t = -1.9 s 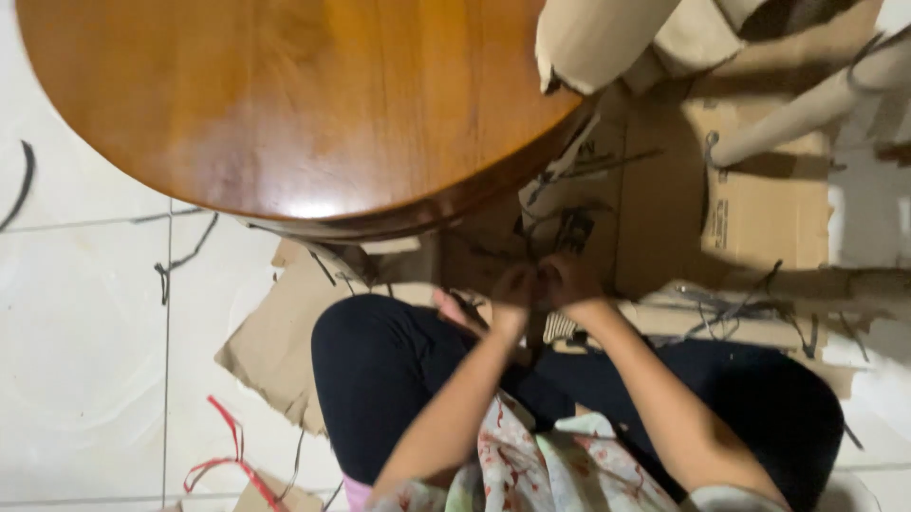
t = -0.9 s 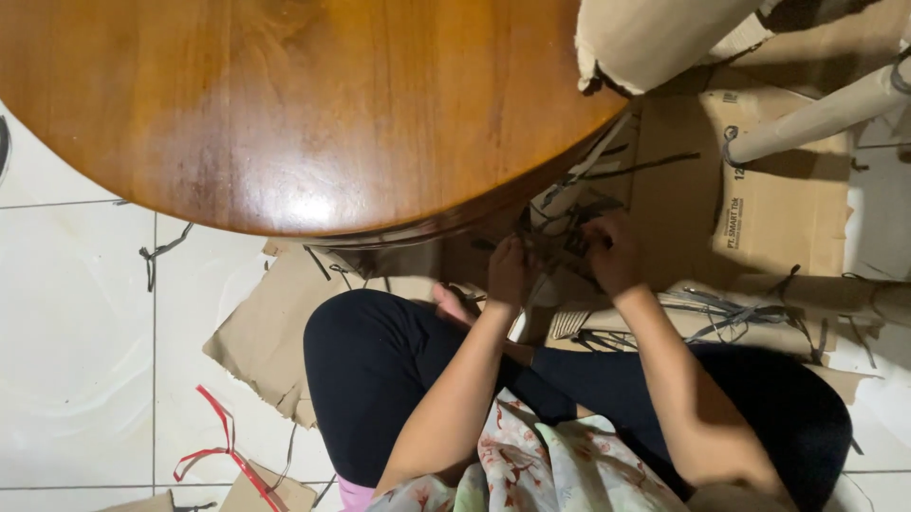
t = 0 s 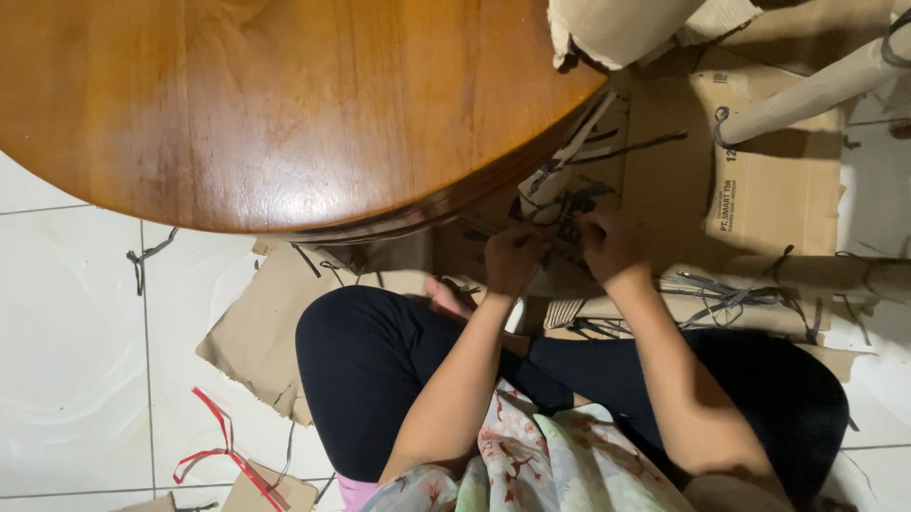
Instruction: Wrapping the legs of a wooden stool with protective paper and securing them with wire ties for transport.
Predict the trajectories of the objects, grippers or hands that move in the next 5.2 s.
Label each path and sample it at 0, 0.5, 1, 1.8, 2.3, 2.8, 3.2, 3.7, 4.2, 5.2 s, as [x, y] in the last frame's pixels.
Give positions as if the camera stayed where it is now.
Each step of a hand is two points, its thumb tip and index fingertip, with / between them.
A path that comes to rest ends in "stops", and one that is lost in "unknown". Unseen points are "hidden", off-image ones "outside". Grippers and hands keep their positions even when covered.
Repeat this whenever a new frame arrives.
left hand: [540, 234]/[542, 231] [551, 236]/[546, 238] [549, 240]/[541, 239] [540, 238]/[537, 240] [545, 239]/[545, 239] [549, 239]/[548, 242] [544, 248]/[537, 236] [545, 237]/[545, 236] [544, 234]/[545, 239] [543, 236]/[538, 251]
right hand: [587, 222]/[577, 220] [555, 246]/[562, 251] [558, 241]/[556, 236] [543, 236]/[538, 229] [551, 234]/[556, 222] [553, 235]/[546, 232] [548, 233]/[550, 227] [550, 234]/[551, 229] [546, 239]/[556, 230] [552, 246]/[562, 236]

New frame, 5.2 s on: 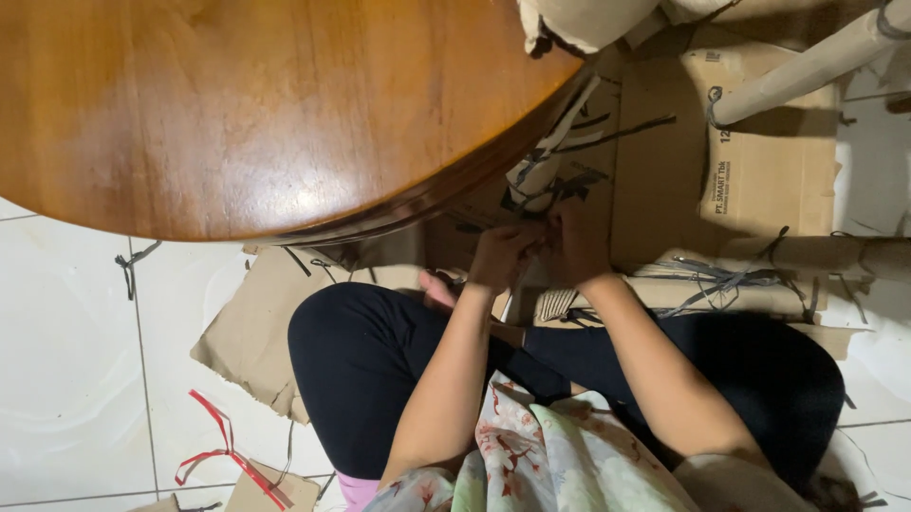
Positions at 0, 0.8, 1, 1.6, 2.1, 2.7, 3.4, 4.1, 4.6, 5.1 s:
round-seat wooden chair: [270, 82] [270, 82] [270, 82] [270, 82] [270, 82] outside outside outside outside outside
left hand: [536, 227]/[531, 242] [522, 225]/[524, 239] [520, 229]/[520, 241] [510, 245]/[509, 235] [413, 267]/[414, 235] [359, 232]/[271, 256] [346, 203]/[298, 185] [477, 256]/[414, 160] [497, 209]/[460, 188] [364, 212]/[338, 194]
right hand: [546, 237]/[555, 226] [552, 213]/[551, 204] [549, 219]/[550, 201] [546, 219]/[559, 178] [516, 201]/[562, 172] [492, 176]/[559, 129] [525, 205]/[564, 202] [455, 220]/[509, 189] [414, 239]/[435, 203] [372, 256]/[369, 232]

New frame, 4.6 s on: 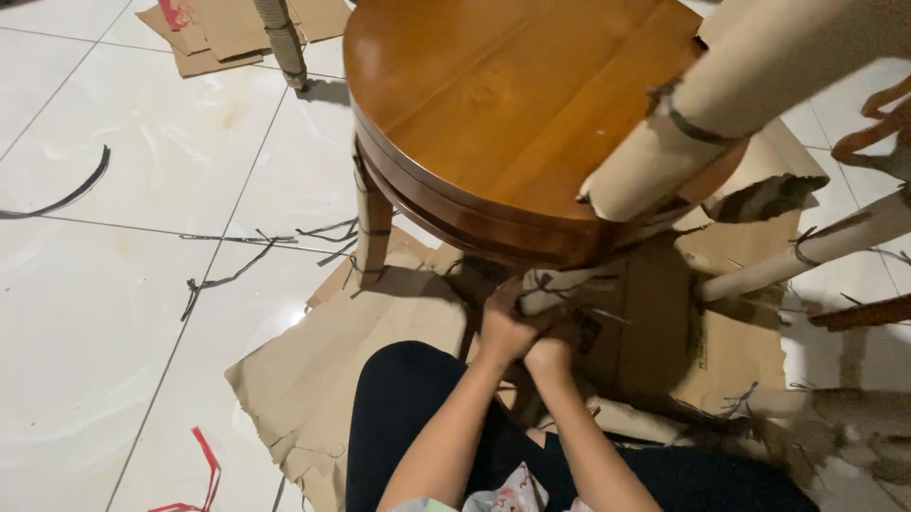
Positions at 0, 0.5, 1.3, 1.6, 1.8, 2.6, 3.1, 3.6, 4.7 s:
round-seat wooden chair: [541, 107] [467, 105] [445, 103] [450, 107] [471, 114] [469, 116] [434, 135] [493, 172] [547, 109]
left hand: [567, 306]/[543, 287] [453, 292]/[434, 275] [420, 292]/[404, 291] [419, 292]/[406, 303] [422, 301]/[410, 313] [420, 316]/[401, 302] [394, 338]/[357, 315] [394, 340]/[355, 305] [425, 259]/[394, 234]
right hand: [473, 326]/[495, 304] [425, 337]/[427, 316] [543, 212]/[548, 196] [538, 217]/[564, 204] [557, 245]/[581, 228] [561, 255]/[574, 242] [541, 290]/[554, 275] [574, 352]/[594, 367] [576, 280]/[590, 290]

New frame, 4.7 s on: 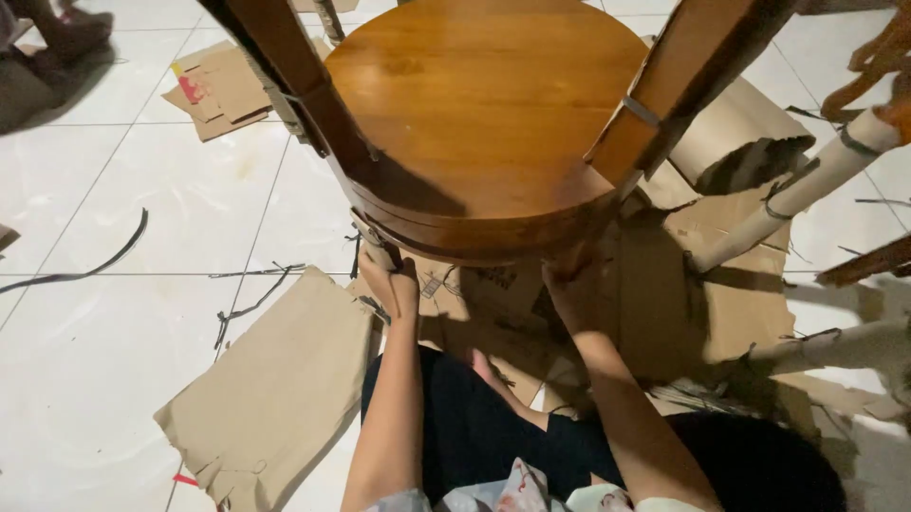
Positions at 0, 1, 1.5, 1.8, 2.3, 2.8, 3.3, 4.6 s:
round-seat wooden chair: [484, 111] [472, 183] stops
brown corrugated paper piece: hidden hidden [630, 414] [630, 414] [591, 392] [588, 376] [577, 359] [580, 382]
black tie strip: hidden [615, 373] [608, 384] [642, 400] [603, 387] [630, 363] [592, 370] [660, 334]
left hand: [408, 261]/[378, 242] [565, 420]/[555, 414] [562, 443]/[547, 446] [554, 449]/[540, 445] [559, 407]/[554, 401] [584, 367]/[585, 335] [569, 357]/[578, 348] [575, 402]/[558, 367]
right hand: [546, 261]/[562, 269] [608, 380]/[608, 367] [622, 384]/[607, 378] [641, 398]/[631, 393] [612, 395]/[619, 393] [620, 363]/[616, 354] [578, 367]/[585, 370] [665, 350]/[662, 335]

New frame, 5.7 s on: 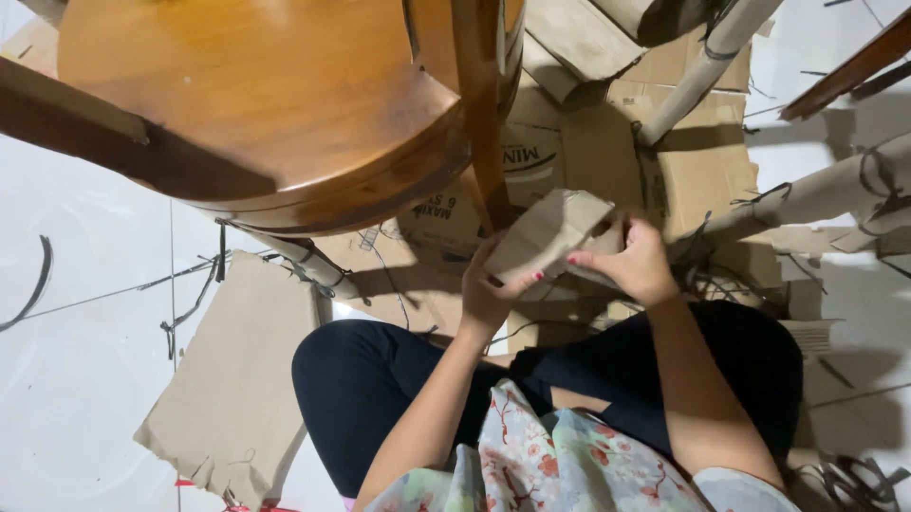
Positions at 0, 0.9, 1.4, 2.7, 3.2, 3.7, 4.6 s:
brown corrugated paper piece: [552, 245] [544, 235] [543, 251] [549, 255] [537, 266] [492, 203] [500, 193]
left hand: [544, 277]/[505, 233] [519, 240]/[508, 232] [533, 271]/[513, 264] [519, 268]/[505, 236] [493, 252]/[485, 246] [442, 195]/[438, 193] [512, 193]/[476, 162]
right hand: [570, 258]/[602, 221] [551, 232]/[575, 176] [577, 255]/[583, 226] [596, 253]/[593, 224] [577, 255]/[575, 245] [539, 152]/[551, 162] [514, 192]/[516, 139]

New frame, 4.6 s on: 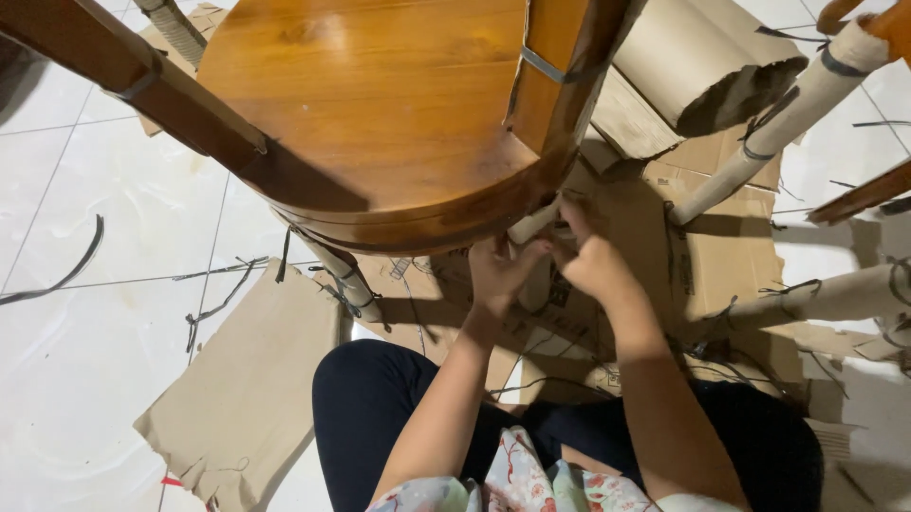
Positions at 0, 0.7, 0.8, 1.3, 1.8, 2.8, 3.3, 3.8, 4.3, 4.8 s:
black tie strip: hidden hidden hidden [618, 230] [574, 194] [539, 236] [529, 241] [557, 236] [561, 248] [553, 247]
left hand: [548, 251]/[518, 218] [566, 219]/[538, 190] [570, 219]/[543, 192] [558, 220]/[534, 181] [562, 224]/[528, 182] [524, 234]/[520, 212] [507, 244]/[508, 244] [541, 244]/[531, 234] [550, 242]/[560, 229] [545, 245]/[552, 246]
right hand: [550, 251]/[558, 203] [601, 304]/[602, 298] [617, 318]/[625, 315] [655, 240]/[645, 232] [599, 199]/[591, 186] [525, 236]/[550, 203] [514, 223]/[559, 194] [559, 252]/[561, 244] [568, 271]/[555, 283] [562, 251]/[565, 248]

